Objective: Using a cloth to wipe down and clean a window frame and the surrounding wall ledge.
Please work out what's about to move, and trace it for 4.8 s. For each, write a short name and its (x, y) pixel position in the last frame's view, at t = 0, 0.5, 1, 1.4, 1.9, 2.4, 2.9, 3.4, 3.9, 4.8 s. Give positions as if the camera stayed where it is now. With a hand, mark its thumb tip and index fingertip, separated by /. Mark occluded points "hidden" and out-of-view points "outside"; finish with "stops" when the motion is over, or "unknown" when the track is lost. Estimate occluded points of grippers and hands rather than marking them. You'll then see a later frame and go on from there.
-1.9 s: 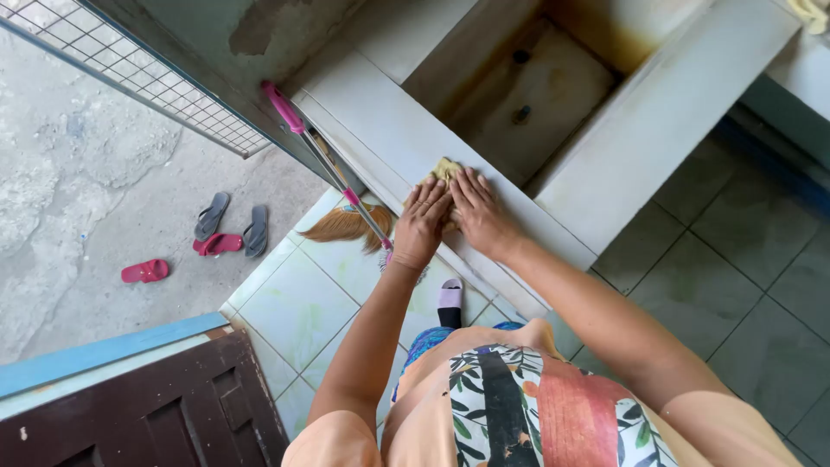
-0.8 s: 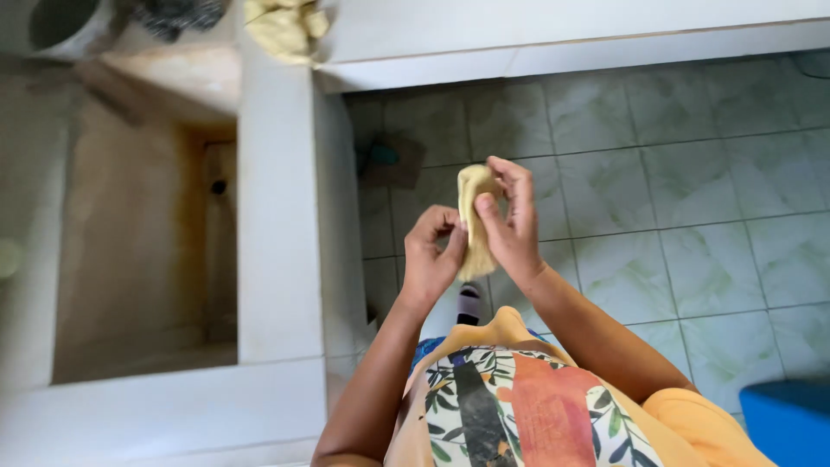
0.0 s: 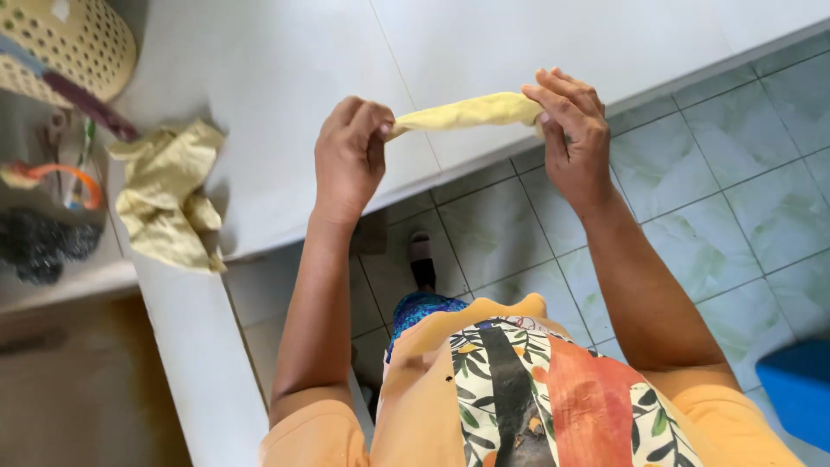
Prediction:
yellow cleaning cloth: (464, 113) (367, 126) (279, 118) (262, 73) outside (292, 157) outside outside (311, 178) outside
left hand: (375, 123)/(382, 122) (353, 170)/(354, 138) (250, 129)/(262, 109) (245, 94)/(250, 81) outside (284, 186)/(286, 177) outside outside (285, 217)/(287, 206) (305, 9)/outside
right hand: (549, 108)/(531, 84) (389, 157)/(383, 123) (325, 129)/(299, 105) (306, 75)/(282, 68) outside (333, 170)/(313, 155) outside outside (343, 196)/(323, 188) outside

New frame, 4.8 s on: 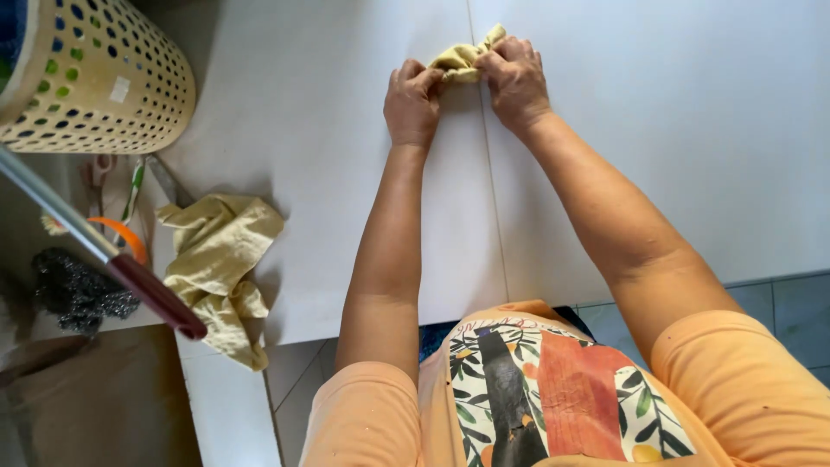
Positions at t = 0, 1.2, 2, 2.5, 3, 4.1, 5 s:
yellow cleaning cloth: (460, 61) (504, 192) (491, 188) outside (479, 50) (526, 97) (493, 14)
left hand: (436, 82)/(442, 74) (482, 213)/(487, 209) (476, 201)/(486, 192) outside (460, 76)/(466, 65) (505, 109)/(515, 92) (473, 44)/(483, 27)
right hand: (489, 71)/(478, 66) (533, 212)/(527, 210) (508, 198)/(499, 189) outside (509, 55)/(496, 48) (551, 110)/(539, 102) (527, 17)/(514, 11)

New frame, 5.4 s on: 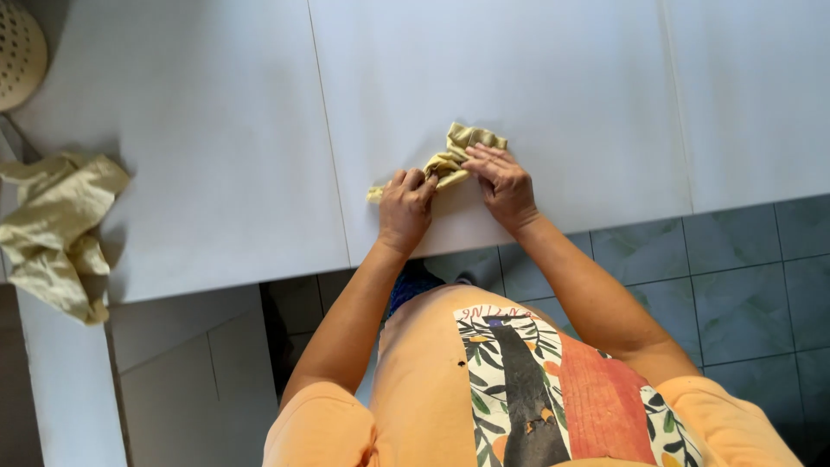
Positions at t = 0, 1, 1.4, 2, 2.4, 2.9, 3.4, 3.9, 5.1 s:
yellow cleaning cloth: (449, 161) (404, 105) outside (388, 100) (432, 243) (486, 212) (501, 80) outside (434, 120)
left hand: (433, 192)/(437, 178) (388, 122)/(393, 111) outside (370, 123)/(375, 113) (411, 268)/(416, 256) (467, 234)/(470, 217) (486, 83)/(498, 76) outside (421, 124)/(426, 116)
right hand: (478, 170)/(467, 163) (421, 111)/(410, 105) outside (414, 118)/(398, 109) (453, 257)/(443, 251) (510, 229)/(498, 215) (527, 103)/(513, 87) outside (458, 126)/(447, 121)

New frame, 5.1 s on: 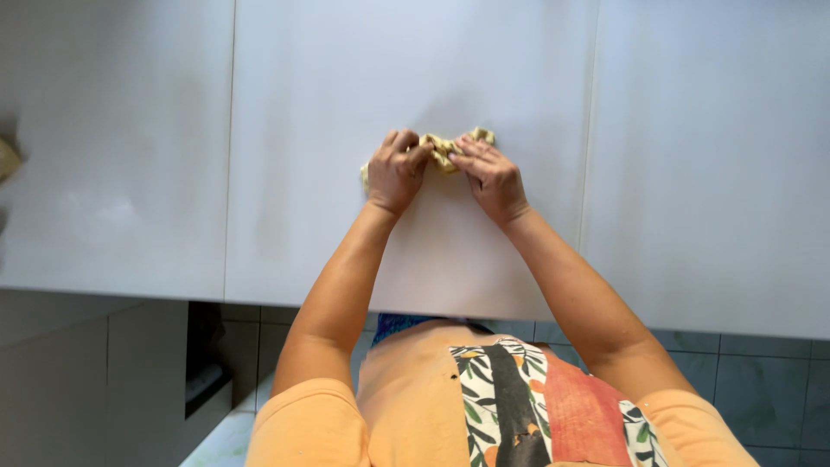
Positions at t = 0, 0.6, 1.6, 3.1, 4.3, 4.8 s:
yellow cleaning cloth: (441, 153) (443, 16) (451, 285) outside hidden hidden
left hand: (427, 155)/(434, 148) (427, 19)/(431, 10) (439, 290)/(443, 282) outside unknown
right hand: (464, 162)/(454, 155) (466, 20)/(455, 13) (480, 295)/(467, 295) outside unknown

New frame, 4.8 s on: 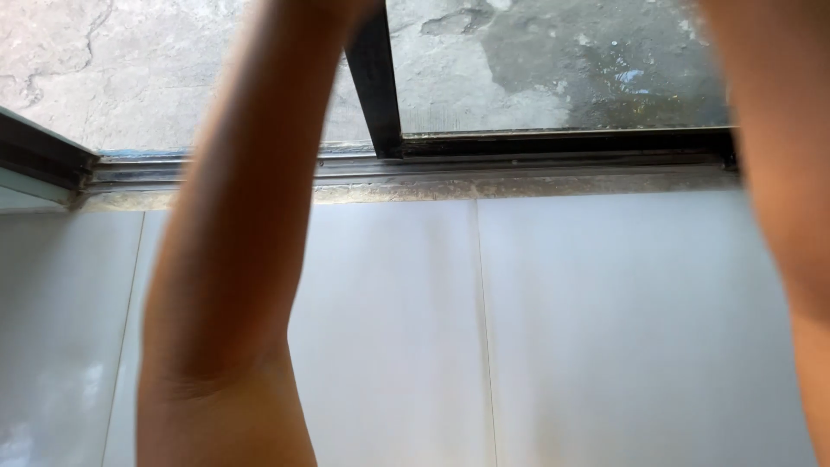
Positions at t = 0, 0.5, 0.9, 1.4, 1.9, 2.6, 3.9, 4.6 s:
yellow cleaning cloth: hidden hidden (486, 160) (458, 147) (579, 134) (622, 148) (409, 150) (500, 114)

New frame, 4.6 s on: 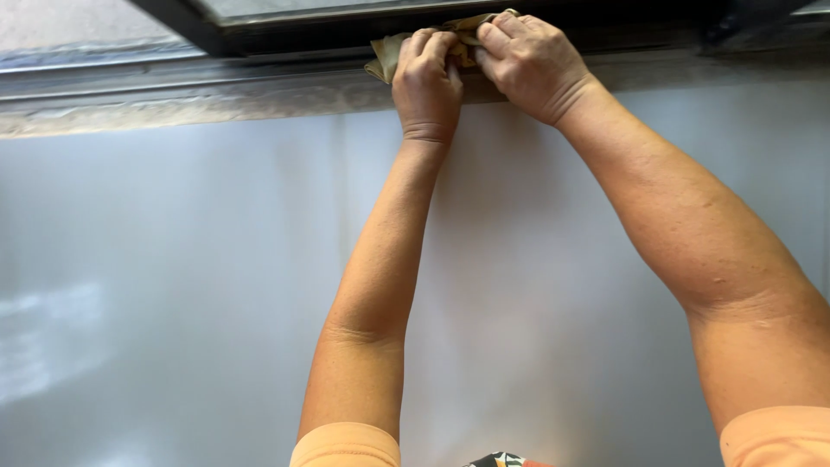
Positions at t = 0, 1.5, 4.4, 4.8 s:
yellow cleaning cloth: (459, 39) (330, 75) outside outside
left hand: (447, 57)/(451, 38) (323, 84)/(321, 73) outside (568, 34)/outside
right hand: (483, 56)/(491, 55) (346, 57)/(337, 62) outside (599, 24)/(606, 4)

